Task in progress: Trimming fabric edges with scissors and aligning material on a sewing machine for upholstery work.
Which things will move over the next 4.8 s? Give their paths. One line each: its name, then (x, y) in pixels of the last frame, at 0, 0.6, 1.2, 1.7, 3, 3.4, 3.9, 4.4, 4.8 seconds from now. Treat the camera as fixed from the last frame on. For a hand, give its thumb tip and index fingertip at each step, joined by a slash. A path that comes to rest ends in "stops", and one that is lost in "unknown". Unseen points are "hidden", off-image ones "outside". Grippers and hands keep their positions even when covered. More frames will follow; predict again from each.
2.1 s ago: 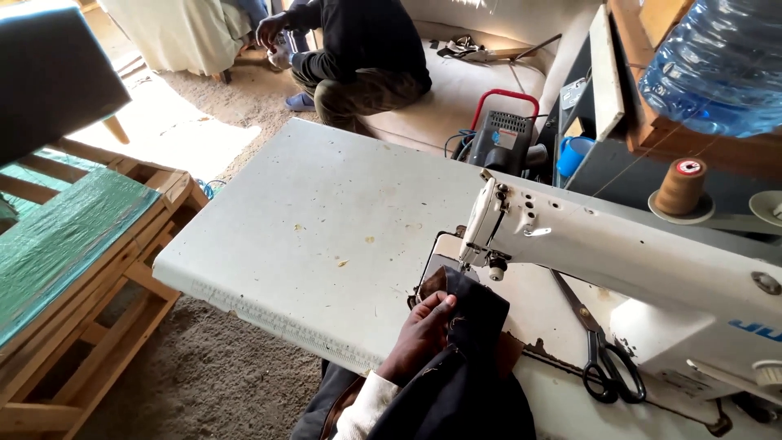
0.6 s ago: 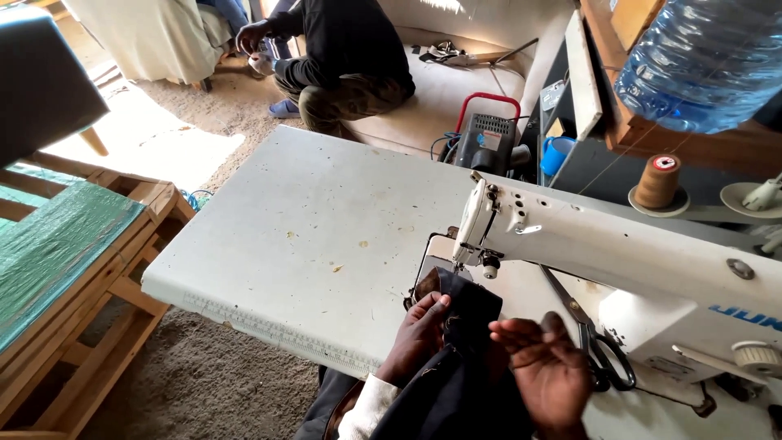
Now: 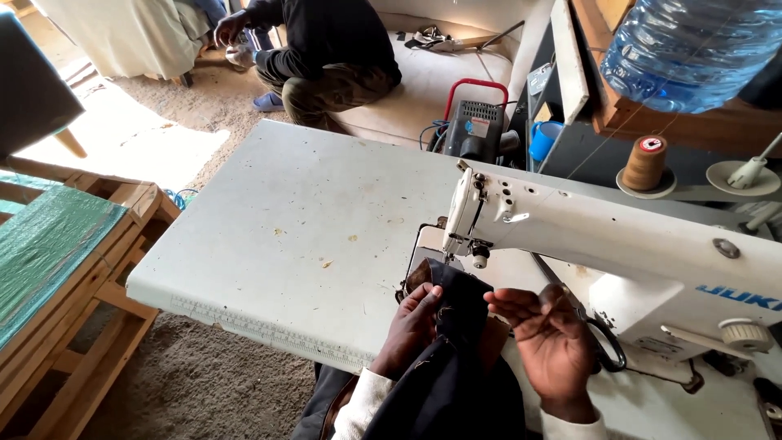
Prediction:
black fabric with brown lining: (452, 361) (452, 365) (450, 354) (442, 382) (466, 397) (467, 400) (466, 402) (472, 399) (470, 393)
thin metal cutter blade: hidden hidden (440, 418) hidden (471, 331) stops
left hand: (439, 290)/(435, 299) (439, 290)/(437, 300) (468, 313)/(448, 330) (469, 326)/(457, 334) (478, 308)/(468, 315) (477, 309)/(470, 315) (476, 307)/(472, 309) (475, 299)/(469, 311) (474, 296)/(468, 308)
right hand: (554, 317)/(547, 320) (523, 327)/(518, 330) (461, 412)/(468, 415) (495, 418)/(494, 417) (486, 346)/(485, 345) (489, 352)/(488, 354) (485, 352)/(483, 350) stops

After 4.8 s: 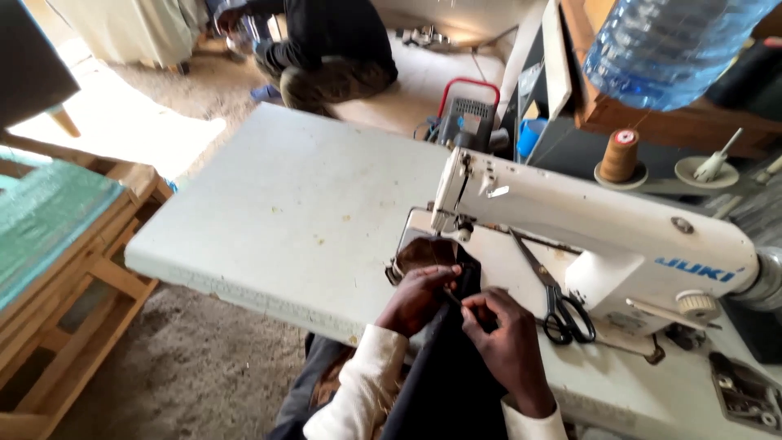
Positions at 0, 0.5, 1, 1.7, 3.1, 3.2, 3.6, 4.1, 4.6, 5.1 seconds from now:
black fabric with brown lining: (452, 354) (452, 365) (453, 362) (452, 355) (487, 343) (494, 342) (476, 326) (442, 363) (440, 368) (451, 354)
thin metal cutter blade: (453, 298) (454, 296) (459, 293) (478, 289) (449, 391) (465, 404) (439, 368) (437, 323) (457, 295) (460, 302)
left hand: (459, 267)/(453, 278) (457, 265)/(460, 268) (458, 263)/(459, 266) (458, 269)/(456, 278) (490, 299)/(484, 296) (495, 294)/(485, 294) (464, 294)/(463, 296) (469, 290)/(449, 297) (461, 279)/(462, 280) (465, 273)/(439, 290)
right hand: (466, 310)/(465, 309) (467, 306)/(465, 303) (471, 301)/(470, 299) (489, 299)/(489, 298) (470, 391)/(465, 385) (485, 398)/(479, 392) (463, 371)/(460, 371) (452, 333)/(451, 328) (470, 308)/(471, 303) (470, 316)/(471, 311)

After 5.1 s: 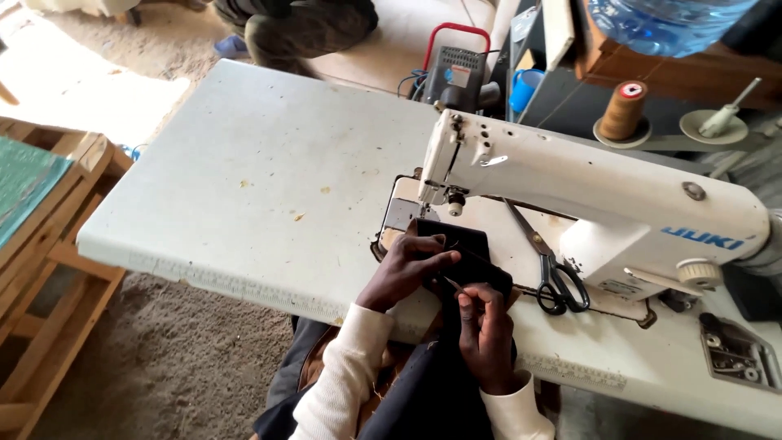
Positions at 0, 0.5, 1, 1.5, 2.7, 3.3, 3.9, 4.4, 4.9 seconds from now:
thin metal cutter blade: (453, 284) (456, 278) (455, 277) hidden (445, 277) hidden hidden (449, 279) (449, 268)
left hand: (458, 254)/(431, 274) (452, 249)/(432, 269) (451, 246)/(429, 268) (453, 246)/(424, 267) (453, 241)/(418, 265) (447, 233)/(419, 263) (440, 229)/(431, 252) (453, 255)/(417, 269) (450, 243)/(440, 259)
right hand: (465, 299)/(465, 292) (477, 290)/(472, 282) (477, 282)/(466, 277) (476, 282)/(463, 278) (472, 285)/(459, 279) (470, 282)/(457, 277) (466, 283)/(450, 274) (483, 288)/(468, 280) (478, 280)/(463, 271)

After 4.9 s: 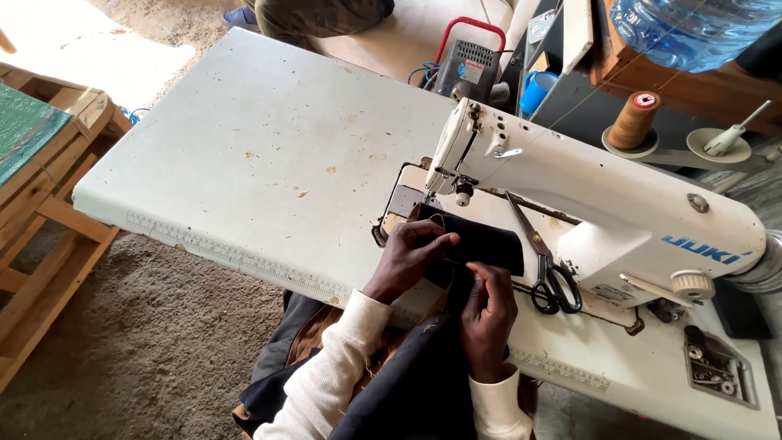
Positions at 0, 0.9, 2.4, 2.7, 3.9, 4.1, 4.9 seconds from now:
black fabric with brown lining: (440, 332) (446, 330) (450, 333) (468, 305) (458, 342) (463, 355) (476, 334)
thin metal cutter blade: (455, 262) (472, 258) hidden hidden (484, 335) (500, 273) (556, 272)
left hand: (459, 236)/(447, 252) (456, 227)/(450, 245) (453, 251)/(448, 252) (456, 251)/(450, 260) (460, 249)/(452, 256) (468, 248)/(456, 258) (449, 238)/(444, 245)
right hand: (483, 276)/(469, 265) (498, 275)/(489, 265) outside outside (575, 367)/(587, 374) (539, 301)/(512, 300) (571, 305)/(572, 296)

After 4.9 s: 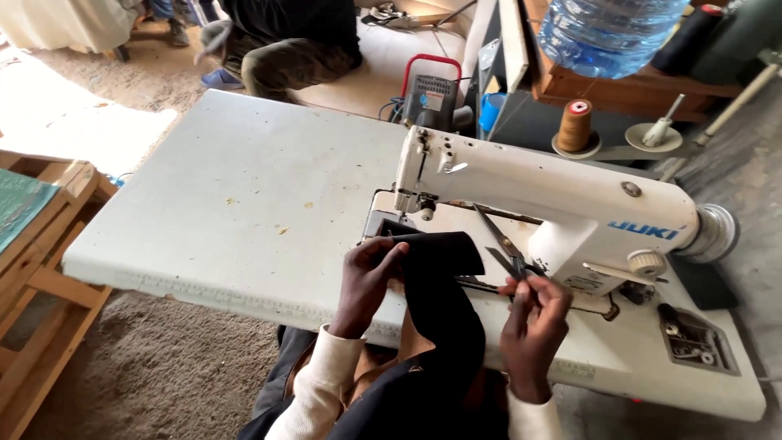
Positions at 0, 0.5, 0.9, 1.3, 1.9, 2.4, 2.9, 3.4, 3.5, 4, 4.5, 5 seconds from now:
black fabric with brown lining: (442, 330) (441, 325) (418, 341) (406, 371) (413, 360) (401, 345) (426, 342) (408, 367) (407, 366) (405, 354) (406, 349) (406, 362)
thin metal cutter blade: (503, 263) (490, 267) (481, 265) (475, 264) (475, 264) (475, 264) (475, 264) (475, 264) (475, 264) (468, 267) (491, 284) (436, 286)
left hand: (407, 247)/(403, 253) (403, 243)/(403, 252) (412, 247)/(397, 263) (426, 278)/(416, 277) (432, 257)/(421, 263) (419, 252)/(404, 268) (440, 313)/(421, 327) (429, 277)/(425, 290) (425, 272)/(424, 285) (414, 253)/(396, 284) (417, 253)/(409, 279) (423, 256)/(419, 279)
right hand: (521, 290)/(520, 281) (497, 279)/(492, 269) outside outside outside (388, 389)/(368, 387) (399, 401)/(384, 400) (480, 299)/(471, 294) (484, 279)/(484, 262) (492, 301)/(491, 297) (495, 295)/(485, 279) (443, 301)/(438, 282)

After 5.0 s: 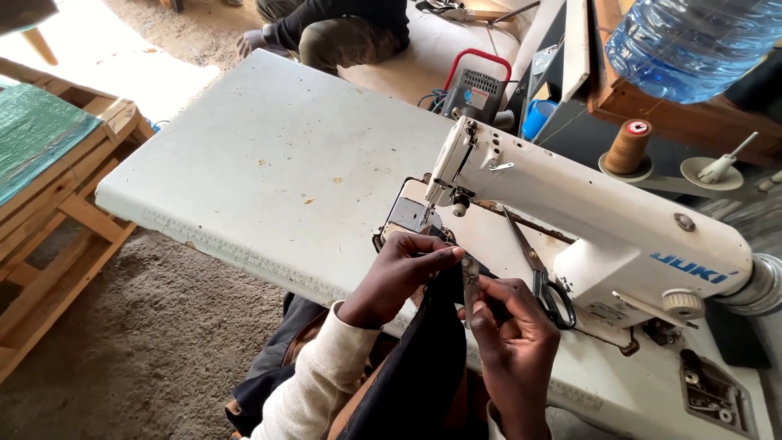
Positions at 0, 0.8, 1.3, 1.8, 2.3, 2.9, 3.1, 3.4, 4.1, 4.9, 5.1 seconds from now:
thin metal cutter blade: (470, 284) (471, 285) (454, 294) (439, 272) (435, 274) (438, 274) (437, 271) (433, 273) (428, 265) (426, 265) (421, 265)
left hand: (462, 251)/(453, 274) (462, 251)/(455, 273) (465, 253)/(449, 276) (465, 252)/(453, 274) (460, 251)/(453, 268) (458, 247)/(451, 266) (458, 246)/(448, 265) (456, 245)/(448, 264) (454, 239)/(449, 254) stops
right hand: (476, 301)/(472, 281) (483, 310)/(480, 285) (474, 301)/(465, 296) (464, 295)/(458, 283) (466, 296)/(459, 287) (466, 297)/(460, 286) (463, 294)/(458, 285) (462, 294)/(455, 286) (455, 287)/(450, 278) stops

